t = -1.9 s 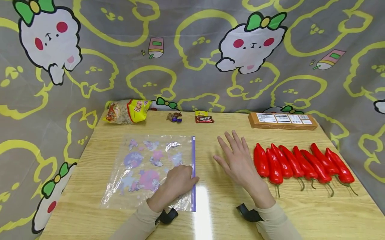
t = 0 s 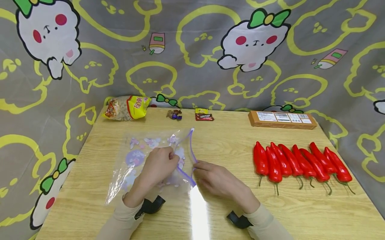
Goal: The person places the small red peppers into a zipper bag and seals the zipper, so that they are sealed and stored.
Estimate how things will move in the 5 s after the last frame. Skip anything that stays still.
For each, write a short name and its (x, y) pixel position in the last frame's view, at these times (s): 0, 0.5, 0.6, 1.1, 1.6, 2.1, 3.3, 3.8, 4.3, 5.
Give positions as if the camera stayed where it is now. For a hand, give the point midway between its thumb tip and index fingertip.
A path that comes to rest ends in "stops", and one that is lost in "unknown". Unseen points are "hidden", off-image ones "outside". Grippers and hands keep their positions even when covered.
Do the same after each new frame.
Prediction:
red pepper: (260, 159) (260, 159) (260, 159) (260, 159) (260, 159) (259, 159) (204, 161) (187, 167) (185, 167) (170, 161)
left hand: (178, 160) (171, 152) (170, 151) (175, 151) (179, 153) (179, 153) (180, 154) stops
right hand: (203, 177) (204, 176) (204, 176) (205, 178) (211, 171) (267, 162) (223, 163) (205, 171) (215, 171) (196, 161)

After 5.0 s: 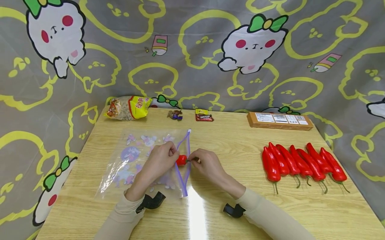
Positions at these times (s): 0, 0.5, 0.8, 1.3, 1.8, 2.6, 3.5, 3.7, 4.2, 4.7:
red pepper: (172, 159) (163, 159) stops
red pepper: (271, 165) (271, 165) (271, 165) (271, 165) (268, 164) (211, 164) (175, 172) (172, 172) (167, 172) (167, 172)
right hand: (197, 160) (190, 160) (199, 157) (264, 152) (274, 166) (221, 166) (191, 172) (188, 172) (184, 172) (203, 163)

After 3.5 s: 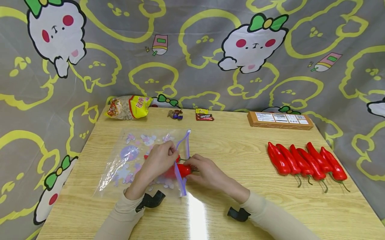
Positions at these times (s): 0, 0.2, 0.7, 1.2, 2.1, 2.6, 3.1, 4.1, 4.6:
red pepper: (175, 171) (172, 171) (167, 171) stops
red pepper: (279, 159) (279, 159) (279, 159) (279, 159) (275, 157) (261, 152) (207, 150) (177, 150) (170, 149)
right hand: (191, 171) (188, 172) (185, 172) (203, 162) (284, 162) (269, 154) (221, 151) (195, 150) (189, 151)

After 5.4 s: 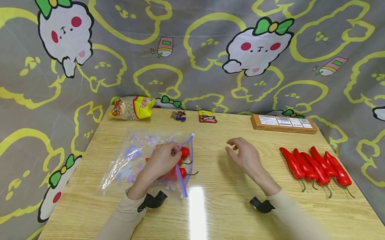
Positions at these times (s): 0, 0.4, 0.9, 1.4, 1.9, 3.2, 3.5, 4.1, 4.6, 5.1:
red pepper: (293, 163) (292, 159) (291, 161) (262, 149) (199, 163) (165, 181) stops
red pepper: (305, 165) (305, 165) (305, 165) (305, 165) (305, 165) (305, 165) (305, 165) (295, 159) (293, 160) (264, 150)
right hand: (233, 145) (294, 155) (299, 164) (271, 151) (216, 163) (186, 180) (200, 171) (299, 153) (301, 162) (268, 151)

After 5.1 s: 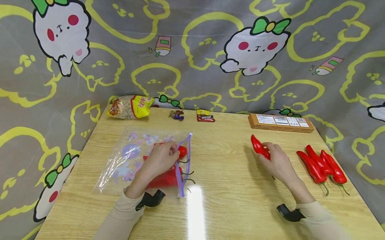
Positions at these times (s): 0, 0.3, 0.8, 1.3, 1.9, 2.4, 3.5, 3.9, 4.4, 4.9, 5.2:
red pepper: (261, 149) (221, 156) (187, 166) (172, 163) (165, 163) hidden hidden hidden hidden hidden hidden
red pepper: (312, 167) (312, 167) (312, 167) (312, 167) (312, 167) (312, 167) (304, 162) (260, 150) (202, 153) (183, 153) (176, 150)
right hand: (266, 150) (229, 158) (200, 165) (190, 162) (184, 161) (257, 144) (312, 166) (266, 148) (216, 154) (199, 155) (193, 153)

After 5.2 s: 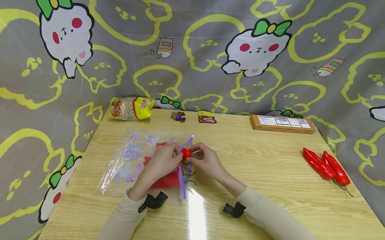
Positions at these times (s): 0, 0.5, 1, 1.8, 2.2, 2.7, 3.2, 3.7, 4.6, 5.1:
red pepper: (319, 165) (319, 165) (319, 165) (315, 163) (305, 151) (229, 159) (194, 176) (174, 177) (163, 175) (163, 175)
right hand: (194, 154) (189, 153) (241, 143) (322, 165) (307, 154) (239, 160) (207, 176) (192, 177) (222, 155) unknown

